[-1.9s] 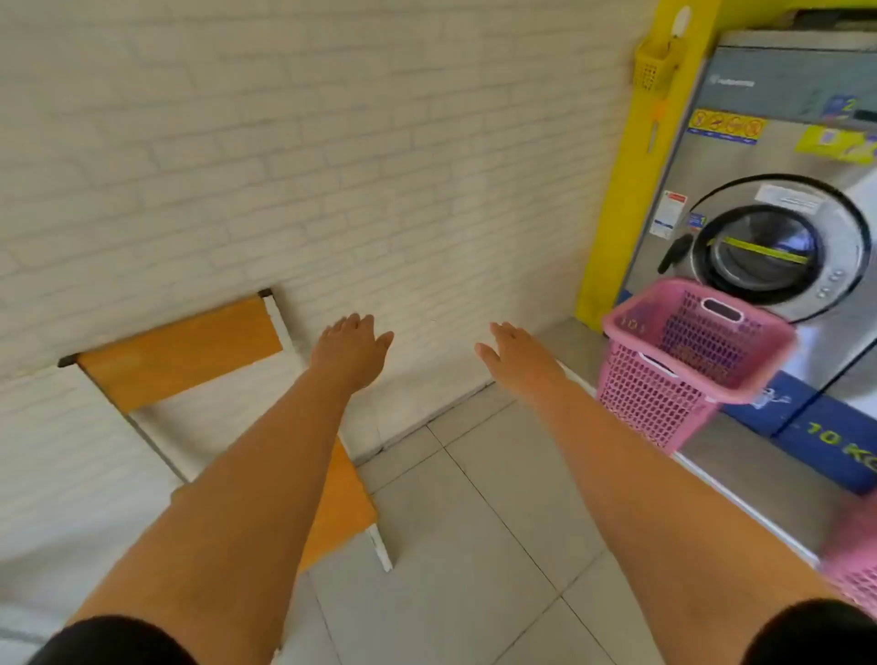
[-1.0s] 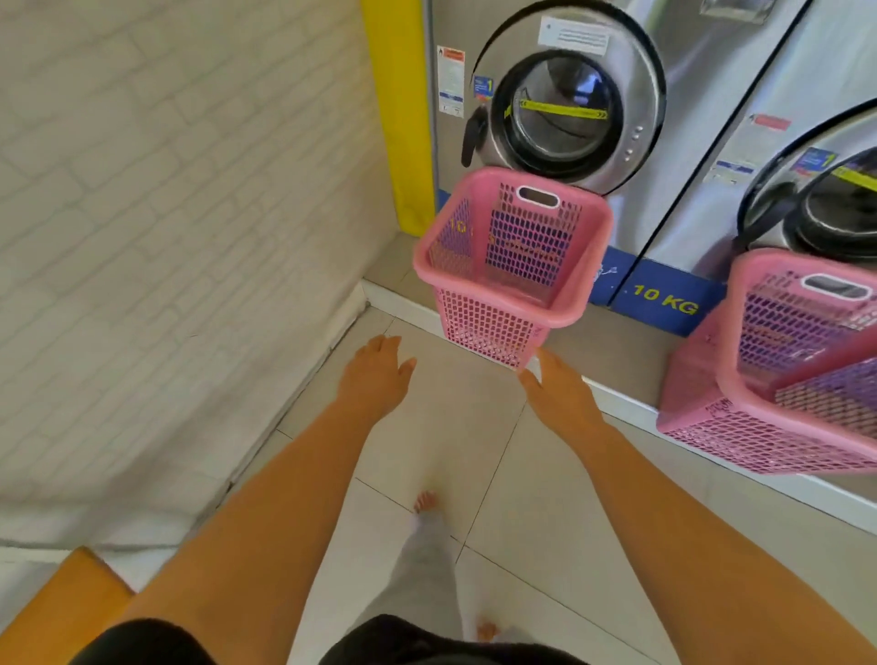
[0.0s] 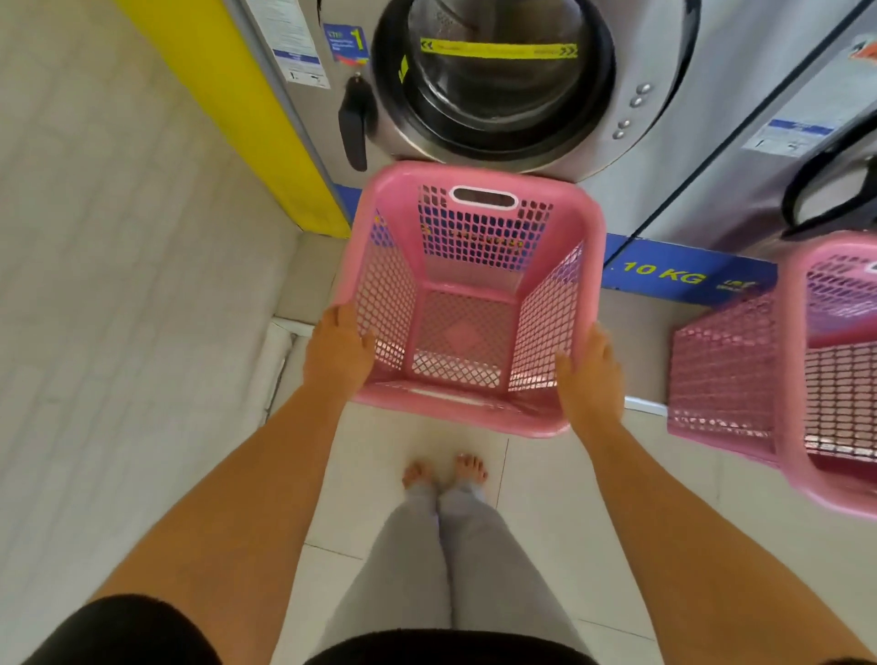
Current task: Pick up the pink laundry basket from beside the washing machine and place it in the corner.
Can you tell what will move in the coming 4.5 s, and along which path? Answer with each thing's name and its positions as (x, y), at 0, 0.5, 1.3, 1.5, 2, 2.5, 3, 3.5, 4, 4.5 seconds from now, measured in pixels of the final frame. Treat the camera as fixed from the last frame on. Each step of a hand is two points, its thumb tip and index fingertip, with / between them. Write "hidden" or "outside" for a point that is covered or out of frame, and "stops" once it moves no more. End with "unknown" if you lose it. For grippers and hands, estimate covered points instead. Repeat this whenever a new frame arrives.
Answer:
pink square laundry basket: (469, 302) (467, 308) (452, 345) (433, 365) (366, 458) (284, 628) (258, 637) (263, 600) (266, 589) (257, 580)
left hand: (368, 331)/(350, 309) (375, 293)/(369, 257) (330, 333)/(332, 296) (298, 376)/(296, 337) (201, 611)/(178, 569) outside outside outside outside outside
right hand: (561, 357)/(592, 331) (554, 315)/(578, 279) (561, 352)/(570, 299) (550, 362)/(558, 305) (458, 436)/(434, 377) (303, 629)/(246, 602) (225, 618)/(167, 606) (230, 577)/(181, 570) (237, 571)/(189, 557) (217, 631)/(190, 598)

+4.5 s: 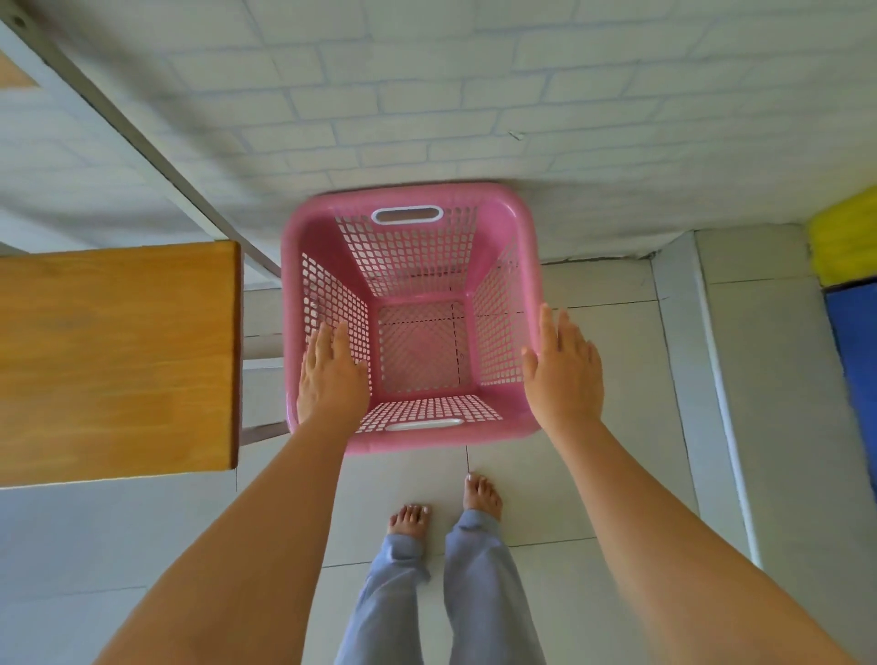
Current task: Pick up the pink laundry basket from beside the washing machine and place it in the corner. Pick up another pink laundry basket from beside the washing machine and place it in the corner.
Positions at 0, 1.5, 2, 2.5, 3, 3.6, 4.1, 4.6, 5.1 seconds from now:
left hand: (358, 357)/(336, 320) outside outside outside outside outside outside outside outside
right hand: (529, 350)/(550, 307) outside outside outside outside outside outside outside outside

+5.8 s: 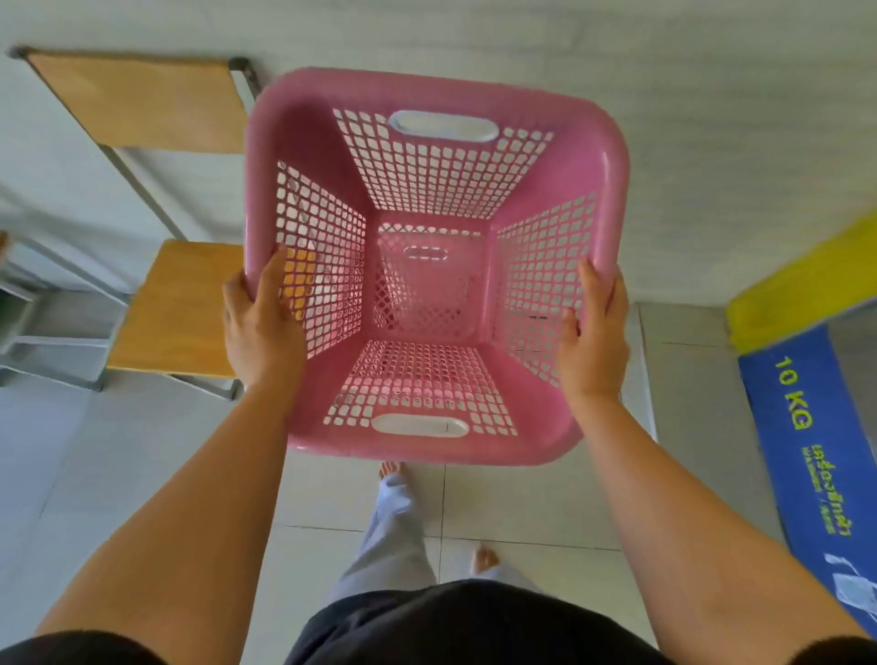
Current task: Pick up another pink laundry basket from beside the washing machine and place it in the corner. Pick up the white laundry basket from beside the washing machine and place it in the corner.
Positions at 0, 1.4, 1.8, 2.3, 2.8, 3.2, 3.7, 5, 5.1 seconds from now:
pink square laundry basket: (432, 271) (420, 321) stops
left hand: (277, 312)/(277, 253) (347, 307)/(347, 287) (368, 291)/(359, 272) (384, 306)/(386, 276) (540, 475)/(560, 440) outside outside outside outside
right hand: (573, 313)/(583, 262) (485, 316)/(491, 286) (479, 314)/(495, 290) (495, 360)/(523, 337) outside outside outside unknown

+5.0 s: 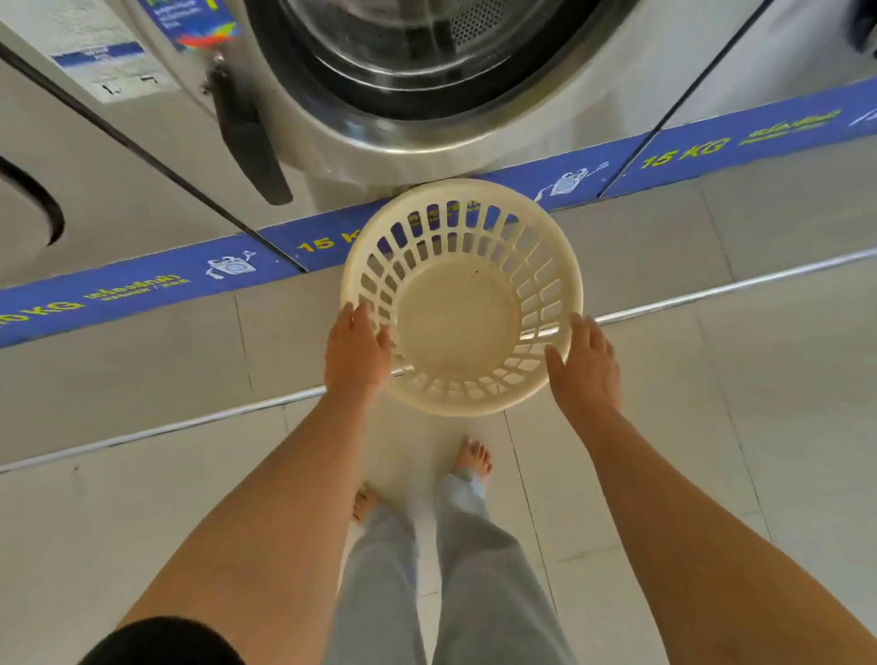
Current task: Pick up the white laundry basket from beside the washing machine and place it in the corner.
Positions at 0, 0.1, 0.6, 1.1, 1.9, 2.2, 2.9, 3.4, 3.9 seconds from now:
white round laundry basket: (460, 299) (460, 299) (461, 299) (448, 323) (131, 535) outside outside outside outside
left hand: (384, 325)/(363, 302) (383, 321)/(360, 299) (373, 320)/(361, 286) (346, 343)/(341, 308) outside outside outside outside outside
right hand: (552, 345)/(578, 314) (549, 332)/(574, 301) (545, 294)/(551, 260) (552, 319)/(542, 282) (244, 473)/(200, 428) (20, 580)/outside outside outside outside

